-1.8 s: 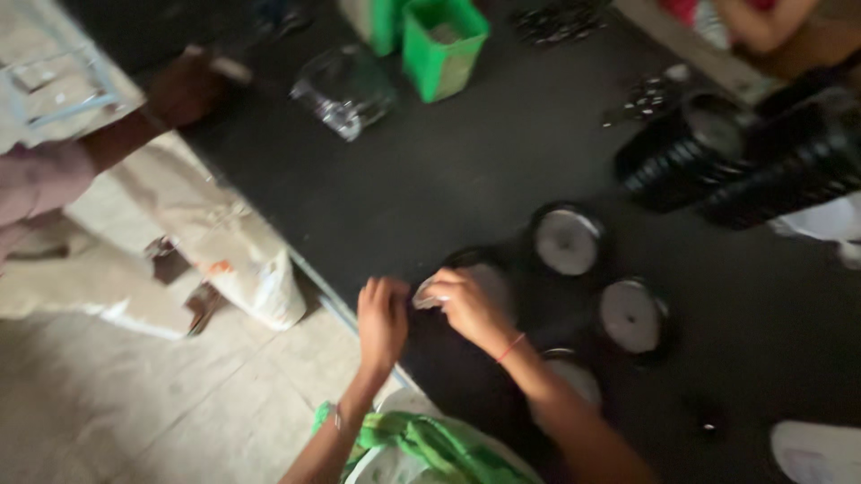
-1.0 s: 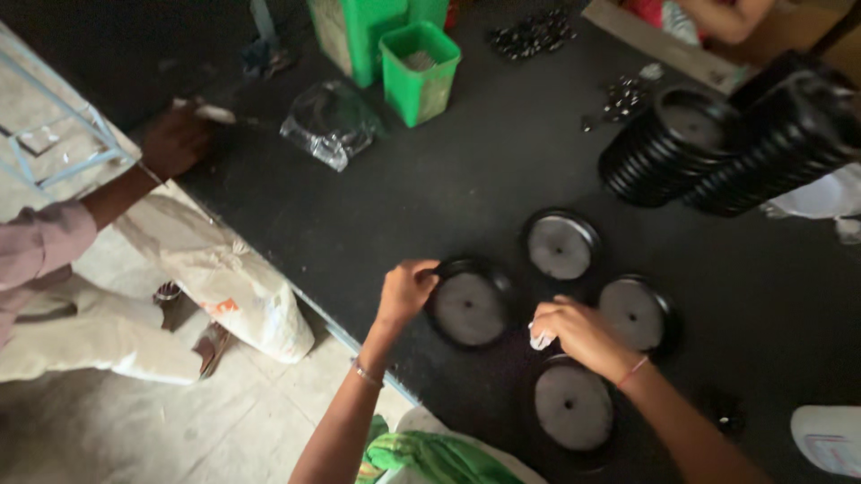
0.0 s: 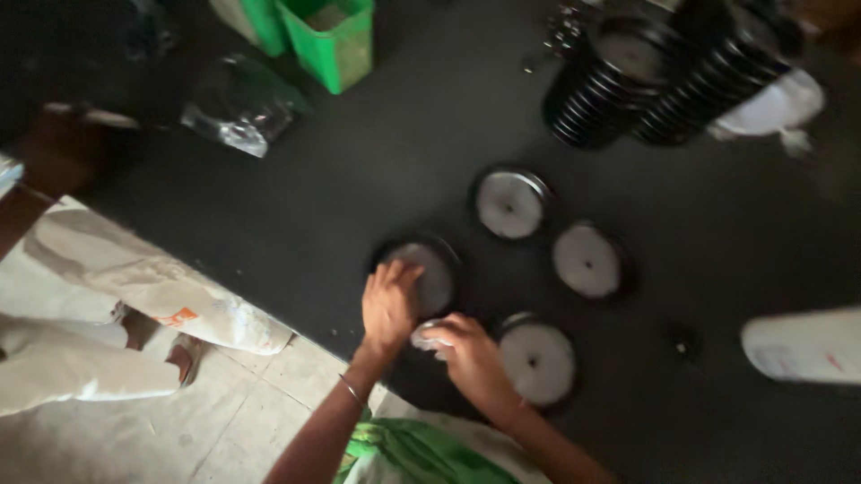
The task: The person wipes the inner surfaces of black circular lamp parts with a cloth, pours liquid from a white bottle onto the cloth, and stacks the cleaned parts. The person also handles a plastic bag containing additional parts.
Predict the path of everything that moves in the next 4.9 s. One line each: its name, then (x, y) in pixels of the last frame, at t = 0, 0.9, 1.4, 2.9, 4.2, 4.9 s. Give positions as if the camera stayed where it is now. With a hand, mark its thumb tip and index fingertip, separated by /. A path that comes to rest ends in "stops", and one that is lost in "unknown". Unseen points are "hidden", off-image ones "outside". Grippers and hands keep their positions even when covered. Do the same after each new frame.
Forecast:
crumpled white cloth: (428, 336) (567, 339) (583, 391) (487, 389) (628, 349) (576, 271)
black round lamp part: (534, 362) (542, 369) (559, 384) (539, 359) (486, 356) (486, 356)
black round lamp part: (589, 261) (589, 261) (589, 261) (589, 261) (581, 306) (589, 319)
left hand: (409, 285)/(418, 270) (502, 320)/(497, 308) (516, 356)/(513, 337) (476, 327)/(476, 307) (592, 370)/(587, 348) (606, 378)/(599, 363)
right hand: (440, 350)/(423, 335) (581, 346)/(560, 344) (599, 396)/(591, 379) (504, 387)/(493, 390) (632, 362)/(627, 350) (589, 276)/(576, 279)

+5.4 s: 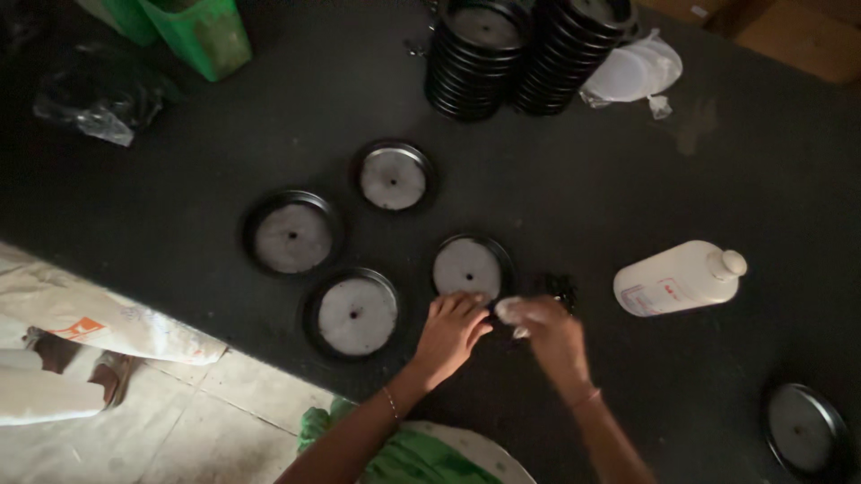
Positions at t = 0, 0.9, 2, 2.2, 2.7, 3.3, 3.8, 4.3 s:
crumpled white cloth: (511, 313) (449, 233) (490, 321) (517, 278) (467, 330) (478, 298) (485, 273) (483, 266)
black round lamp part: (471, 272) (470, 269) (475, 271) (474, 272) (482, 251) (515, 211) stops
black round lamp part: (393, 176) (393, 176) (393, 176) (393, 176) (393, 176) (418, 220) (448, 290) (448, 290)
left hand: (489, 327)/(487, 309) (489, 329)/(496, 314) (448, 246)/(447, 227) (444, 247)/(445, 230) (452, 237)/(443, 220) (441, 274)/(445, 251) (477, 352)/(477, 328) (478, 349)/(480, 329)
right hand: (517, 315)/(507, 306) (455, 239)/(443, 231) (502, 312)/(485, 315) (531, 278)/(513, 279) (476, 334)/(468, 324) (487, 305)/(479, 292) (491, 279)/(478, 274) (490, 266)/(482, 263)

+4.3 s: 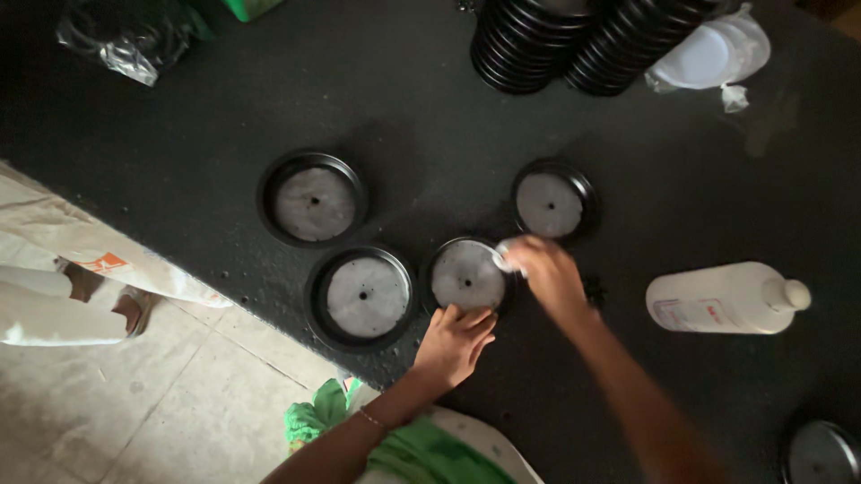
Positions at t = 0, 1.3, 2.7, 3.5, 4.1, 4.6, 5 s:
crumpled white cloth: (507, 255) (448, 297) (492, 356) (690, 383) stops
black round lamp part: (467, 278) (492, 284) (468, 254) (478, 280) (479, 275) (459, 312) (469, 313)
left hand: (490, 341)/(495, 321) (443, 318)/(448, 303) (442, 226)/(444, 206) (435, 331)/(413, 290) (476, 324)/(487, 313) (419, 314)/(420, 310) (421, 319)/(426, 307)
right hand: (515, 257)/(506, 253) (447, 296)/(435, 294) (500, 357)/(493, 345) (568, 304)/(567, 294) (552, 324)/(554, 319) (557, 328)/(564, 313) (556, 326)/(561, 315)

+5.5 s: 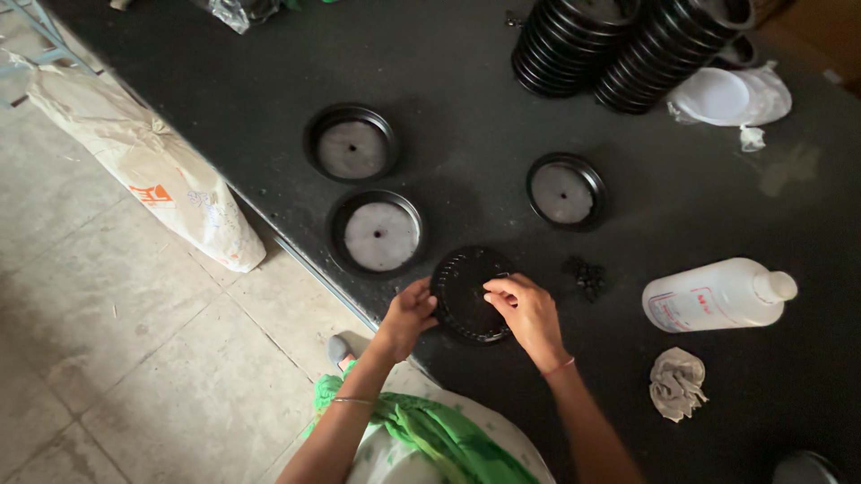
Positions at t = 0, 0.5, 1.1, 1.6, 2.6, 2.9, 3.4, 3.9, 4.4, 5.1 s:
black round lamp part: (378, 234) (378, 234) (378, 234) (378, 234) (381, 237) (396, 247) (432, 278) (443, 278) stops
black round lamp part: (475, 294) (478, 295) (480, 294) (491, 303) (465, 119) stops
left hand: (432, 298)/(436, 279) (434, 297)/(437, 276) (438, 293)/(443, 270) (444, 284)/(453, 270) (331, 273)/(348, 255) (350, 267)/(364, 261) (385, 264)/(396, 259) (395, 268)/(403, 258) (397, 271)/(410, 261) (402, 272)/(411, 262)
right hand: (486, 295)/(487, 285) (501, 291)/(503, 269) (489, 300)/(499, 230) (535, 300)/(522, 276) (449, 181)/(451, 161) (507, 306)/(506, 294) (558, 280)/(567, 278) (516, 270)/(519, 262) (541, 273)/(542, 265) (509, 245)/(506, 237)

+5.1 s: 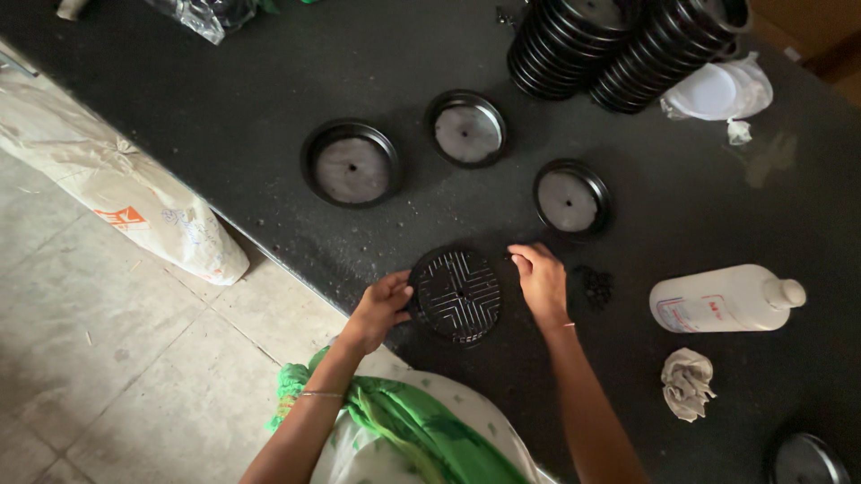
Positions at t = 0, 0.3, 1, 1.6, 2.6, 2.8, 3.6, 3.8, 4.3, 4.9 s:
black round lamp part: (455, 293) (455, 294) (456, 294) (458, 297) (456, 296) (460, 294) (469, 300) (464, 273) (477, 121) (472, 127)
left hand: (408, 289)/(416, 276) (409, 287)/(416, 275) (412, 288)/(420, 276) (414, 290)/(422, 277) (421, 297)/(422, 276) (429, 303)/(423, 269) (430, 306)/(431, 265) (410, 290)/(384, 221) (310, 245)/(357, 244) outside/(138, 144)
right hand: (515, 255)/(512, 247) (506, 257)/(510, 252) (468, 299)/(468, 294) (468, 300)/(468, 291) (473, 293)/(474, 274) (476, 293)/(483, 235) (500, 290)/(492, 255) (509, 295)/(510, 277) (479, 156)/(474, 143) (477, 168)/(471, 159)

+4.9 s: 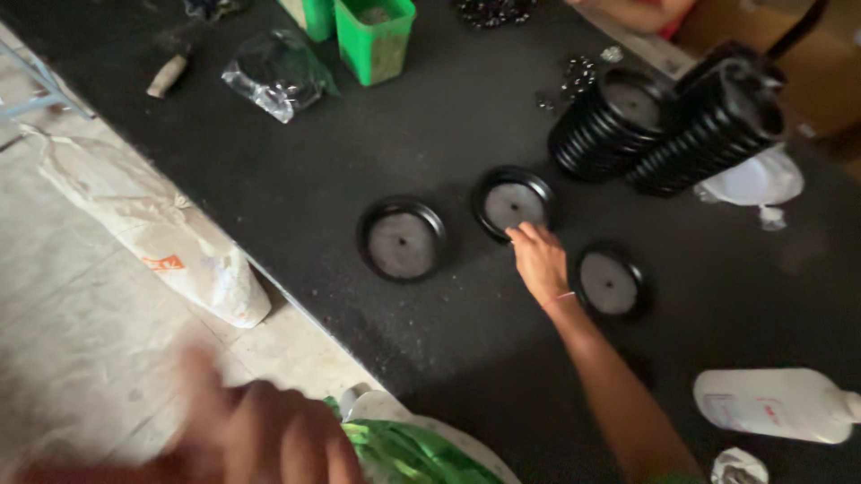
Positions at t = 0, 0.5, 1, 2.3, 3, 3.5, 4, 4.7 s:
black round lamp part: (401, 239) (400, 243) (436, 275) (487, 368) (503, 372) (507, 373) (529, 204) (516, 207)
left hand: (133, 413)/(278, 289) (397, 310)/(401, 279) (391, 300)/(392, 287) (441, 366)/(448, 341) (467, 373)/(466, 336) (463, 367)/(473, 337) (385, 326)/(386, 303) (402, 312)/(407, 298)
right hand: (516, 243)/(510, 234) (495, 324)/(495, 308) (618, 407)/(621, 399) (502, 377)/(500, 366) (516, 377)/(517, 305) (531, 374)/(525, 329) (537, 249)/(535, 236) (517, 246)/(511, 236)

